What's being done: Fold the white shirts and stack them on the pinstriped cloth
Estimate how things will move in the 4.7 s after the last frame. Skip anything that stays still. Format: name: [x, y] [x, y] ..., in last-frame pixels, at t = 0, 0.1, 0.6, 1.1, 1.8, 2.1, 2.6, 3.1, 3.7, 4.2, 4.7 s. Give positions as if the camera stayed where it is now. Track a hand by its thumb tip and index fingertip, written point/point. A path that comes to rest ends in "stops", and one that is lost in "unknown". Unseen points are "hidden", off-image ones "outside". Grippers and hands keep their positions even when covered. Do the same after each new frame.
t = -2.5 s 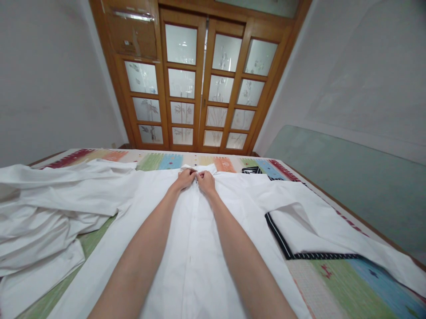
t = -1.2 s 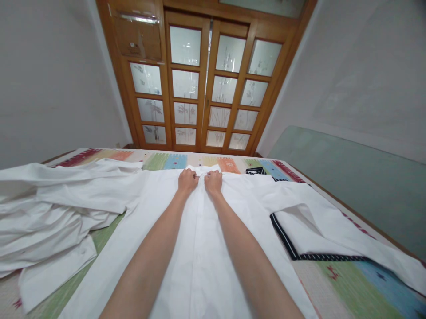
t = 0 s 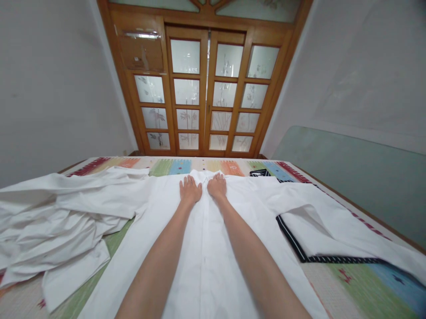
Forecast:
white short-sleeved button-up shirt: [203, 229] [202, 229] [202, 237] stops
left hand: [199, 184]/[192, 178] [199, 185]/[193, 178] [197, 189]/[194, 182] [197, 194]/[204, 191] [203, 195]/[206, 196] stops
right hand: [211, 181]/[216, 175] [210, 181]/[216, 175] [206, 194]/[209, 186] [204, 199]/[208, 196] [208, 191]/[207, 194] [209, 191]/[207, 194] [209, 192]/[206, 195] [208, 196]/[205, 196] [207, 197]/[204, 196] [207, 199]/[204, 196] [210, 195]/[207, 196]

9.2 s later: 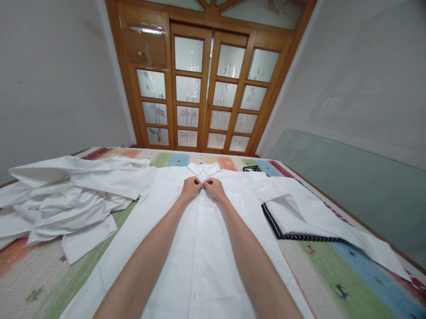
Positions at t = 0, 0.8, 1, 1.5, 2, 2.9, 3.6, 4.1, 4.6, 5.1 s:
left hand: [201, 185]/[201, 187] [200, 184]/[201, 184] [200, 184]/[200, 186] [199, 184]/[199, 185] [198, 183]/[199, 185] [198, 185]/[201, 179] [201, 188]/[200, 182] [202, 188]/[199, 181] [194, 197]/[194, 188] [187, 201]/[195, 203]
right hand: [205, 184]/[202, 186] [204, 183]/[203, 186] [204, 184]/[203, 186] [204, 184]/[204, 187] [205, 184]/[204, 187] [205, 183]/[203, 180] [204, 180]/[199, 178] [201, 179]/[198, 176] [199, 185]/[198, 180] [198, 205]/[202, 201]

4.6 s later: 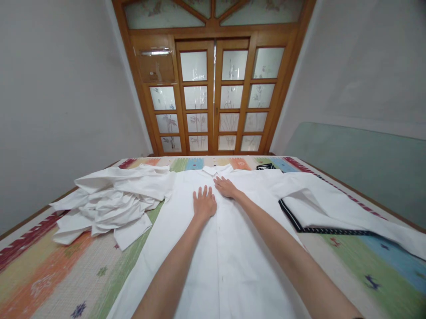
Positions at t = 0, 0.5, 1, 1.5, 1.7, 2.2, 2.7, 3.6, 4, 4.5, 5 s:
left hand: [212, 196]/[211, 188] [206, 199]/[213, 201] [212, 201]/[219, 203] [218, 203]/[221, 204] stops
right hand: [215, 185]/[213, 180] [216, 203]/[219, 199] [217, 200]/[221, 203] [223, 202]/[226, 206] [223, 202]/[225, 206] stops

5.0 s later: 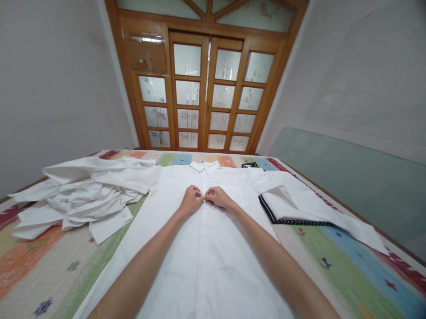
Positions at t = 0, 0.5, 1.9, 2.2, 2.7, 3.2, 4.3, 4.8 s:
white short-sleeved button-up shirt: [203, 218] [203, 218] [203, 218] [203, 218] [203, 218] [203, 219] [204, 229] [204, 229]
left hand: [201, 197]/[203, 200] [201, 196]/[202, 198] [200, 199]/[205, 199] [201, 200]/[206, 201] [201, 201]/[205, 202] [200, 202]/[204, 203] [187, 201]/[187, 191] [182, 213]/[185, 204]
right hand: [206, 199]/[207, 201] [207, 199]/[207, 200] [207, 199]/[206, 198] [208, 199]/[206, 200] [208, 199]/[206, 199] [208, 199]/[205, 199] outside/[193, 309] [208, 284]/[205, 282]

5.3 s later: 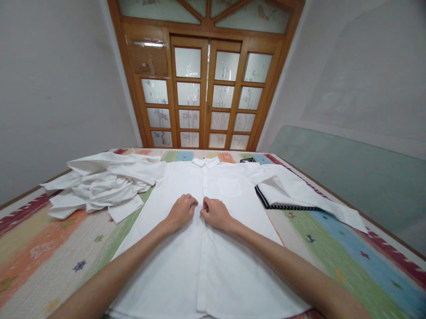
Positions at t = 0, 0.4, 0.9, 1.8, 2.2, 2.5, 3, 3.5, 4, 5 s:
left hand: [192, 206]/[198, 207] [204, 210]/[208, 210] [207, 206]/[206, 207] [207, 205]/[196, 200] [207, 206]/[202, 206] [206, 206]/[205, 209] [203, 207]/[202, 210] [203, 207]/[202, 209] [198, 215]/[202, 217] [206, 244]/[209, 244]
right hand: [204, 210]/[203, 209] [211, 208]/[210, 204] [210, 209]/[210, 202] [208, 207]/[206, 206] [208, 206]/[205, 207] [207, 207]/[205, 206] [207, 208]/[205, 208] [207, 206]/[206, 207] [203, 246]/[200, 242] [214, 247]/[214, 235]

